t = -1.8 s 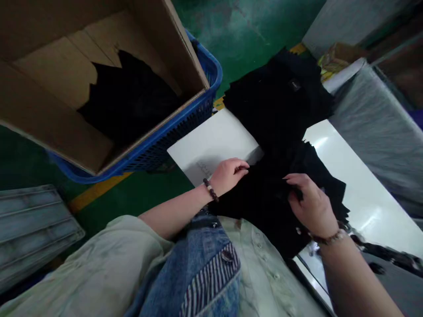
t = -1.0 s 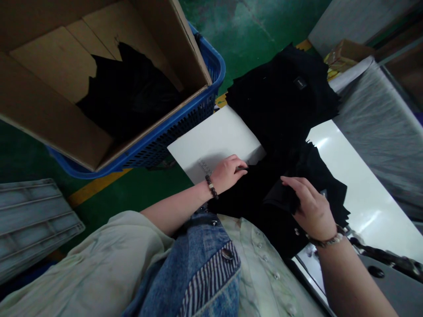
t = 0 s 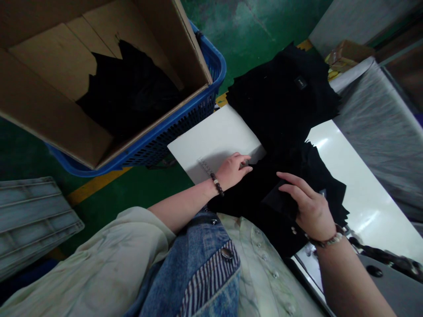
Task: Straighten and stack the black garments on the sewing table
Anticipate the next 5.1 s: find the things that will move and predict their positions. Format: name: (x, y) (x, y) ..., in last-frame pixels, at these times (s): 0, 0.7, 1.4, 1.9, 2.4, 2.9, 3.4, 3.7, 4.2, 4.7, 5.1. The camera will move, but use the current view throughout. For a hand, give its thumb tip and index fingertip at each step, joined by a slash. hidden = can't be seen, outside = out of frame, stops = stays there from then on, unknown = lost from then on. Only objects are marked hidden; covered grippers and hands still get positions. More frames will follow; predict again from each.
stack of black fabric panels: (295, 187) (296, 188) (296, 186) (296, 191) (297, 184) (296, 190) (297, 188) (296, 192) (296, 191) (296, 189) (296, 196)
left hand: (250, 169)/(252, 162) (248, 175)/(250, 173) (267, 185)/(265, 186) (250, 184)/(249, 178) (253, 186)/(252, 187) (250, 182)/(250, 176) (263, 182)/(262, 182) (243, 172)/(242, 172) (248, 179)/(247, 175) (271, 203)/(265, 201) (243, 173)/(242, 171)
right hand: (294, 197)/(279, 191) (307, 200)/(287, 185) (293, 192)/(275, 184) (310, 202)/(281, 194) (295, 193)/(267, 183) (304, 200)/(278, 193) (300, 200)/(275, 191) (304, 200)/(279, 195) (299, 198)/(275, 192) (296, 198)/(272, 190) (302, 202)/(283, 198)

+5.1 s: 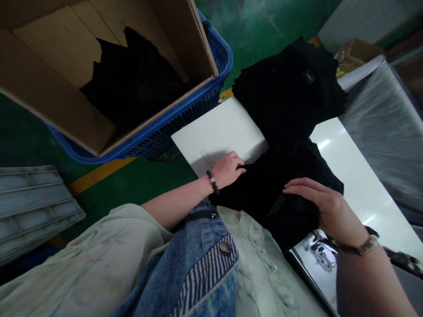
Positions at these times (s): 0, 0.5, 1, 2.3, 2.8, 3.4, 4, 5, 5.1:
stack of black fabric panels: (297, 194) (296, 191) (296, 192) (296, 188) (291, 197) (293, 189) (293, 187) (308, 212) (307, 211)
left hand: (244, 169)/(243, 168) (263, 186)/(255, 187) (246, 168)/(247, 166) (243, 177)/(241, 177) (228, 179)/(230, 174) (229, 183)/(229, 179) (238, 184)/(239, 184) (277, 207)/(263, 202) (267, 209)/(261, 201)
right hand: (303, 200)/(283, 195) (300, 198)/(277, 191) (300, 198)/(278, 185) (287, 198)/(263, 192) (310, 214)/(277, 196) (274, 202)/(249, 200) (276, 203)/(250, 203) (274, 218)/(288, 189) (276, 215)/(298, 187)

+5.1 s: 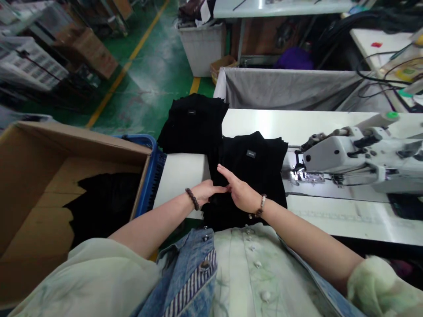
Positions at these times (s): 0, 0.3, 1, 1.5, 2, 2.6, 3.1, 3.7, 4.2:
stack of black fabric panels: (251, 170) (253, 172) (248, 174) (252, 125) (170, 49) (188, 122) stops
left hand: (229, 193)/(226, 192) (232, 181)/(231, 179) (220, 174)/(222, 173) (184, 113)/(187, 112) (123, 61)/(125, 60) (167, 145)/(165, 137) (206, 209)/(207, 209) (212, 217)/(215, 218) (220, 218)/(218, 223)
right hand: (235, 192)/(219, 169) (240, 247)/(228, 235) (276, 193)/(267, 195) unknown

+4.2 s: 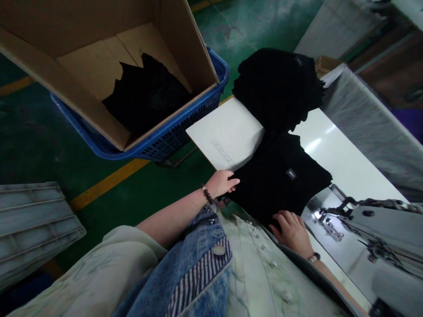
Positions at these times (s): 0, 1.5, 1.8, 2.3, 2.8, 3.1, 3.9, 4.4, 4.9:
left hand: (239, 182)/(235, 184) (239, 179)/(245, 180) (245, 186)/(241, 187) (240, 188)/(233, 191) (241, 191)/(237, 198) (247, 196)/(246, 199) (246, 190)/(245, 190) (234, 190)/(233, 187) (238, 189)/(241, 191)
right hand: (272, 222)/(271, 219) (292, 221)/(289, 229) (297, 225)/(299, 237) (301, 192)/(311, 181) (275, 180)/(277, 166) (259, 193)/(249, 192) (255, 184)/(251, 186) (273, 192)/(260, 193) (273, 192)/(259, 192)

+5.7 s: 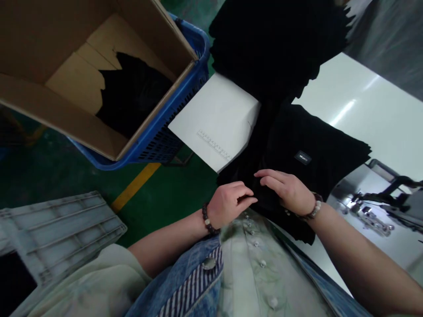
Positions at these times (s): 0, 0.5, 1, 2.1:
stack of black fabric panels: (296, 167) (302, 164) (305, 165) (304, 167)
left hand: (256, 200)/(253, 201) (237, 181)/(234, 174) (249, 188)/(257, 181) (240, 183)/(239, 170)
right hand: (270, 184)/(261, 188) (279, 187)/(264, 188) (279, 188)/(276, 187) (281, 188)/(262, 180)

